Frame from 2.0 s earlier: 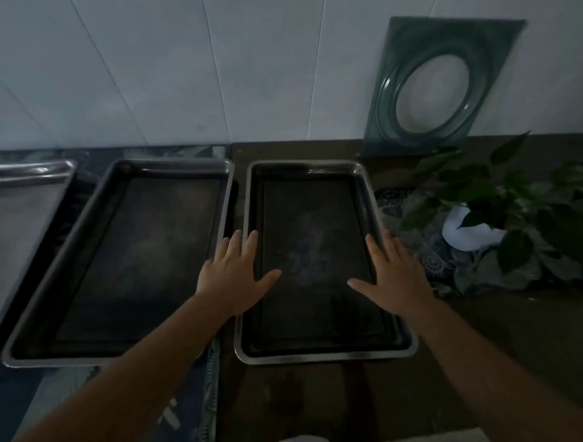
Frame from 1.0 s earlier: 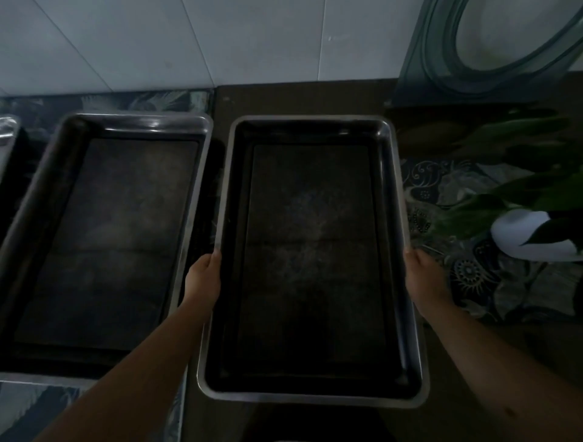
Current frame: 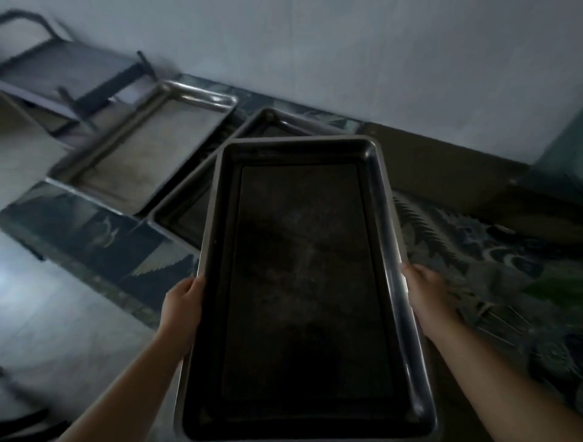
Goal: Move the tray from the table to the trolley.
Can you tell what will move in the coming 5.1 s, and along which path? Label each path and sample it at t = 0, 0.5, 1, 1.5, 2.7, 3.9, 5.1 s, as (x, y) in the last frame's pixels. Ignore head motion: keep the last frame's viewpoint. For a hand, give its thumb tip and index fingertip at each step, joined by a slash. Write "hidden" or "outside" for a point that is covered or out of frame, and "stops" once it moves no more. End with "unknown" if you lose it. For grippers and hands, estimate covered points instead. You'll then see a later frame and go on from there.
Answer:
large dark metal tray: (303, 275) (92, 337) outside outside outside outside outside
left hand: (204, 275)/(213, 289) outside outside outside outside outside outside
right hand: (401, 265)/(397, 279) (200, 260)/(210, 280) (2, 307)/(37, 318) outside outside (39, 67)/(47, 79) (55, 56)/(69, 62)

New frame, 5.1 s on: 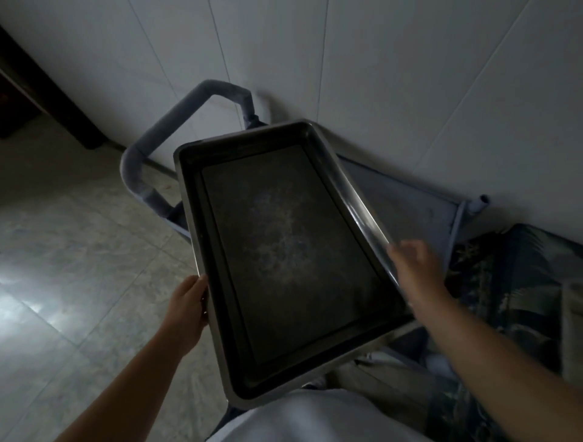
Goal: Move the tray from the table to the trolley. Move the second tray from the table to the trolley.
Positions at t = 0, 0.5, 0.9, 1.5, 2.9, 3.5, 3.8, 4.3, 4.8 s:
large dark metal tray: (284, 248) (286, 243) (301, 228) (325, 210) (414, 309) stops
left hand: (209, 274)/(220, 283) (216, 279)/(225, 286) (260, 280)/(270, 281) (315, 272)/(317, 280) outside/(389, 440) unknown
right hand: (383, 248)/(393, 250) (391, 312)/(384, 312) (418, 262)/(412, 268) (435, 247)/(433, 244) outside unknown

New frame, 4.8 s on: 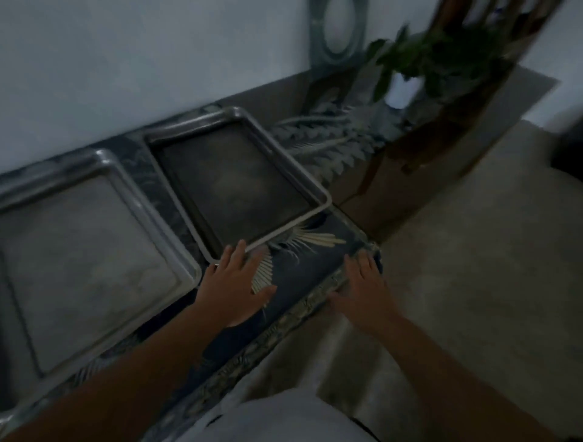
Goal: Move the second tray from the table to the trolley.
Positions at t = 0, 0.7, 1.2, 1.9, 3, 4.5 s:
dark metal tray: (237, 182) (239, 178) (244, 183) (227, 197) outside outside
left hand: (275, 283)/(260, 242) (223, 218)/(192, 216) (206, 231)/(215, 240) (195, 267)/(214, 275) unknown
right hand: (326, 289)/(347, 252) (296, 200)/(300, 176) (309, 166)/(313, 176) (299, 162)/(304, 172) outside outside

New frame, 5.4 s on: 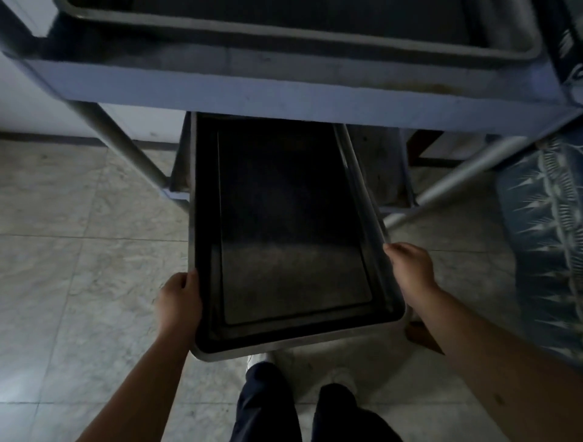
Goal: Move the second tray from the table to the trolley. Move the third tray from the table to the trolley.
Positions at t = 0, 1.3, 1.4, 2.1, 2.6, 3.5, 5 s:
dark metal tray: (290, 223) (285, 184) (286, 183) (270, 166) (275, 148) (304, 152) (304, 152)
left hand: (189, 274)/(196, 295) (229, 242)/(241, 251) (230, 242)/(241, 250) (271, 237)/(277, 233) (299, 207)/(297, 209) (323, 190)/(313, 193) outside
right hand: (384, 243)/(383, 260) (368, 248)/(389, 253) (365, 251)/(378, 256) (372, 196)/(378, 194) (359, 231)/(356, 225) (383, 194)/(383, 194) outside

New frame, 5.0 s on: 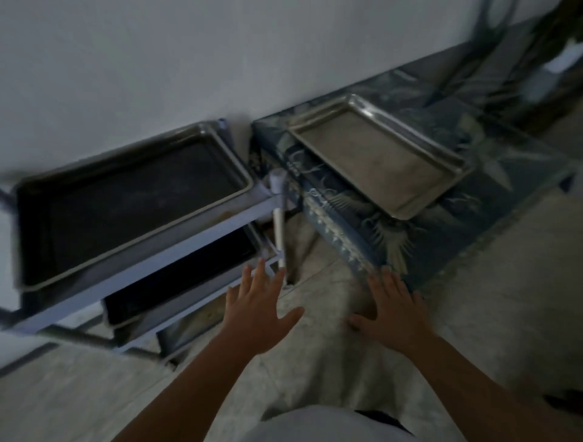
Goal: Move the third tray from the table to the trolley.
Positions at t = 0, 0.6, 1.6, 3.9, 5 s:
shiny steel tray: (378, 157) (378, 157) (378, 157) (410, 148) (418, 281)
left hand: (302, 307)/(282, 266) (521, 286)/(486, 242) (438, 188)/(400, 178) (382, 188)/(381, 199) (468, 418)/(486, 401)
right hand: (347, 312)/(369, 269) (541, 299)/(555, 266) (475, 178)/(467, 159) (454, 132)/(458, 138) (422, 198)/(423, 205)

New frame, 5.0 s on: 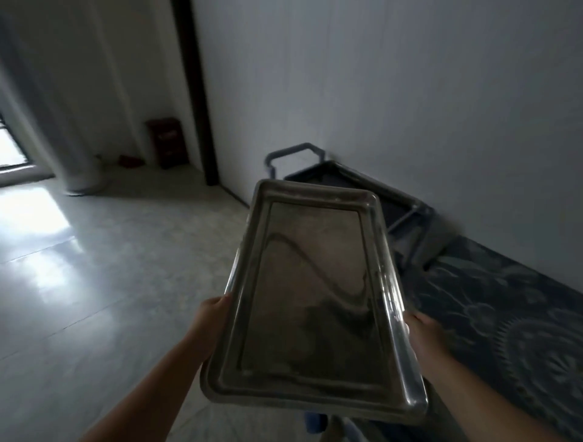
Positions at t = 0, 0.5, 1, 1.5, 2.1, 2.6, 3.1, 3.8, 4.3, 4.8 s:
shiny steel tray: (312, 292) (185, 290) (181, 250) (185, 232) (205, 257) (220, 274) (251, 290) (288, 299) (294, 298) (292, 293)
left hand: (232, 296)/(239, 314) (89, 315)/(101, 329) (114, 265)/(121, 279) (141, 229)/(141, 241) (178, 241)/(170, 254) (191, 258)/(180, 269) (225, 277)/(215, 287) (267, 286)/(263, 294) (273, 284)/(271, 291) (276, 285)/(276, 292)
right hand: (404, 316)/(398, 320) (273, 286)/(271, 290) (251, 256)/(248, 261) (236, 262)/(234, 270) (237, 313)/(230, 319) (250, 329)/(243, 336) (267, 343)/(261, 345) (311, 331)/(309, 334) (321, 326)/(321, 329) (291, 327)/(287, 327)

